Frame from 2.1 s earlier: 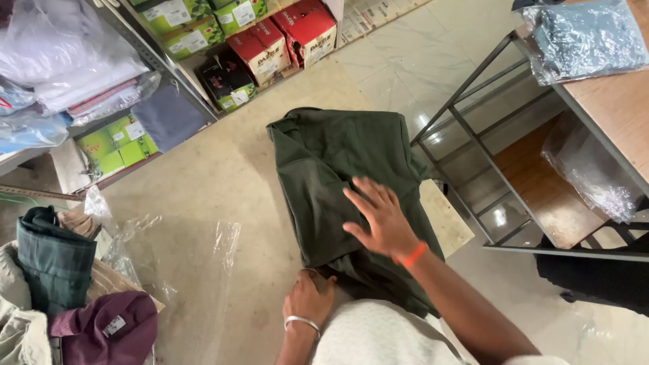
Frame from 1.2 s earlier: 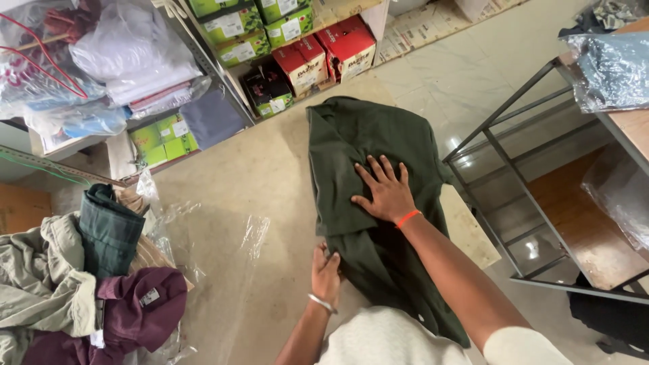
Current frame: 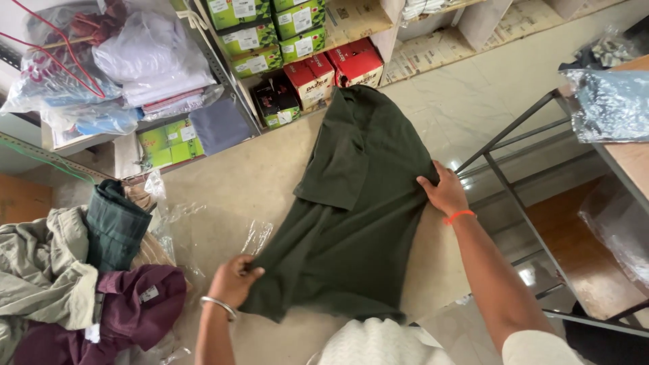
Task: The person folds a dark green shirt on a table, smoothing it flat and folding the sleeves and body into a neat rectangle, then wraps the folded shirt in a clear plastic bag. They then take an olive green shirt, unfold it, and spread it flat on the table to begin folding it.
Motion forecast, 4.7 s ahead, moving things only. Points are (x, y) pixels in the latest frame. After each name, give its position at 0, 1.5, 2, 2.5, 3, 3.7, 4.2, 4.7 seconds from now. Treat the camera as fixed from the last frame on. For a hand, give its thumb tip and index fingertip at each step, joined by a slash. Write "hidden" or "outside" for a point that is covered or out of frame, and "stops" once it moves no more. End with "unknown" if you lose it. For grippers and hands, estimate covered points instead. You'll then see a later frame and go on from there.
dark green shirt: (350, 213) (341, 248) (326, 215) (329, 221) (326, 239) (327, 248) (321, 238) (321, 227)
left hand: (262, 271)/(255, 260) (203, 241)/(198, 230) (288, 260)/(279, 248) (273, 314)/(272, 305) (251, 348)/(249, 337) (226, 353)/(227, 340) (222, 316)/(223, 310) (232, 250)/(232, 248)
right hand: (418, 178)/(438, 157) (404, 144)/(406, 141) (389, 196)/(404, 165) (429, 304)/(435, 292) (435, 313)/(429, 294) (459, 305)/(440, 290) (448, 295)/(439, 275) (418, 214)/(419, 196)

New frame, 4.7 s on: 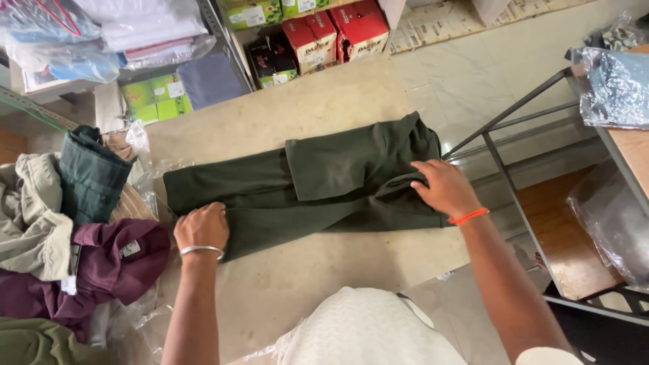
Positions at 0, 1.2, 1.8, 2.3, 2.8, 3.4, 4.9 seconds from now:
dark green shirt: (312, 193) (315, 202) (323, 222) (323, 217) (321, 224) (319, 220) (316, 218)
left hand: (221, 211)/(221, 209) (237, 253)/(238, 245) (246, 253)/(235, 234) (223, 240)/(220, 232) (283, 244)/(263, 224) (244, 250)/(210, 238) (243, 277)/(214, 268)
right hand: (411, 185)/(413, 166) (402, 231)/(393, 224) (403, 214)/(409, 194) (419, 203)/(414, 187) (368, 214)/(378, 185) (367, 214)/(377, 185) (365, 199)/(375, 167)

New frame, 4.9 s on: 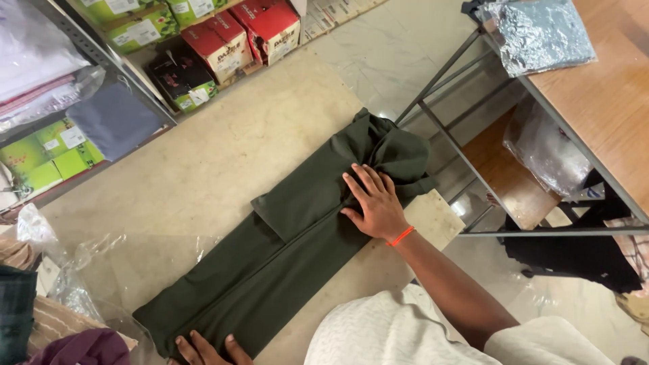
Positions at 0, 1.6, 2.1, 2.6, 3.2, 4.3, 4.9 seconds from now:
right hand: (343, 210)/(345, 174) (450, 180)/(459, 172) (357, 284)/(364, 273) (377, 240)/(377, 216) (393, 211)/(391, 204) (378, 188)/(376, 170) (337, 247)/(335, 204)

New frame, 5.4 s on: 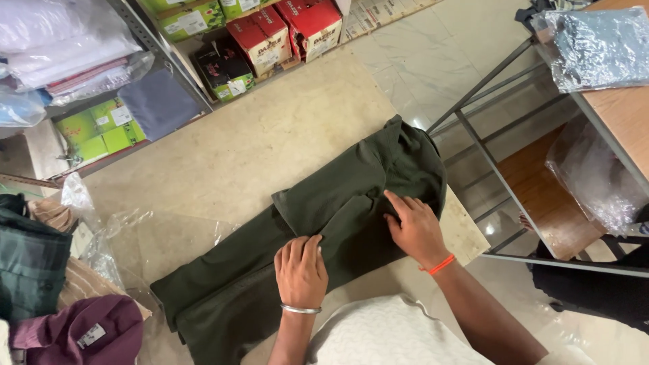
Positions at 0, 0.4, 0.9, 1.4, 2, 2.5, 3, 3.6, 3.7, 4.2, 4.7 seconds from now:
dark green shirt: (309, 235) (308, 233) (307, 238) (307, 205) (303, 199) (306, 202) (306, 203) (305, 207) (306, 204) (304, 197) (307, 199)
left hand: (318, 249)/(316, 235) (326, 242)/(328, 227) (312, 252)/(300, 233) (266, 289)/(243, 275) (240, 301)/(227, 298) (240, 301)/(201, 297) (241, 308)/(213, 305) (244, 313)/(226, 312) (241, 311)/(225, 313) (228, 304)/(210, 296) (230, 300)/(207, 290)
right hand: (387, 218)/(389, 188) (399, 209)/(394, 194) (371, 208)/(368, 190) (353, 147)/(343, 133) (297, 206)/(303, 168) (298, 203)/(302, 165) (298, 201)/(300, 164) (298, 202)/(298, 163) (298, 201)/(299, 162) (323, 332)/(285, 293) (301, 328)/(267, 305)

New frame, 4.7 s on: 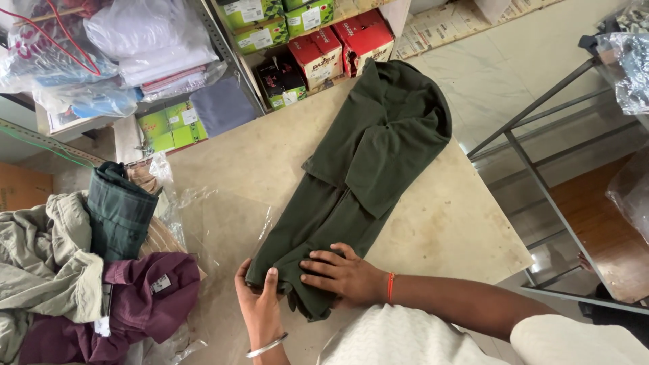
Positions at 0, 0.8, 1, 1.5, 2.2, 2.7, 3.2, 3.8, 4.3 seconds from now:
dark green shirt: (347, 189) (348, 185) (349, 185) (353, 191) (375, 211) (382, 200) (378, 197) (370, 200) (362, 214)
left hand: (272, 269)/(252, 259) (268, 271)/(249, 258) (265, 279)/(249, 259) (277, 300)/(272, 271) (343, 321)/(343, 298) (359, 198)/(353, 183) (349, 193)/(332, 165) (372, 189)/(369, 164) (362, 199)/(349, 176)
right hand: (331, 307)/(303, 278) (342, 284)/(316, 276) (338, 280)/(316, 270) (349, 284)/(330, 279) (414, 296)/(395, 286) (420, 197)/(405, 188) (410, 208)/(427, 181) (367, 192)/(372, 167) (357, 207)/(357, 179)

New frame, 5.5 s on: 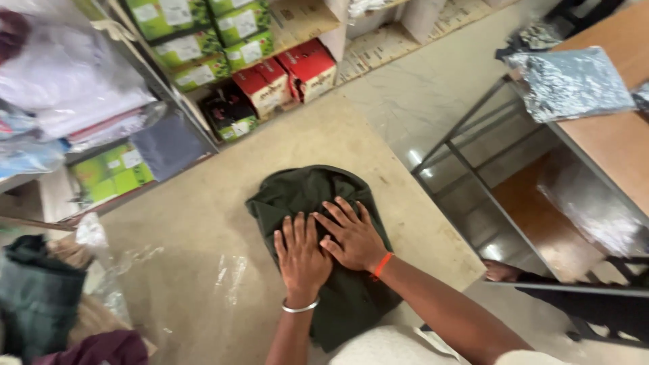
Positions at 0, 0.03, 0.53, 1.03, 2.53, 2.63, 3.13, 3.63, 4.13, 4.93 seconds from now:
dark green shirt: (327, 253) (326, 253) (325, 256) (326, 258) (322, 247) (321, 249) (321, 249) (325, 277) (337, 253) (330, 251)
left hand: (326, 236)/(310, 215) (326, 236)/(310, 215) (323, 239)/(309, 217) (326, 243)/(310, 221) (344, 331)/(327, 293) (334, 345)/(325, 307) (308, 352)/(324, 327) outside/(307, 354) (291, 268)/(300, 246) (324, 247)/(312, 219)
right hand: (323, 242)/(317, 214) (322, 242)/(317, 214) (322, 243)/(317, 215) (323, 250)/(320, 220) (383, 325)/(361, 288) (392, 324)/(368, 290) (398, 307)/(382, 296) (405, 327)/(391, 320) (397, 244)/(384, 235) (328, 251)/(325, 223)

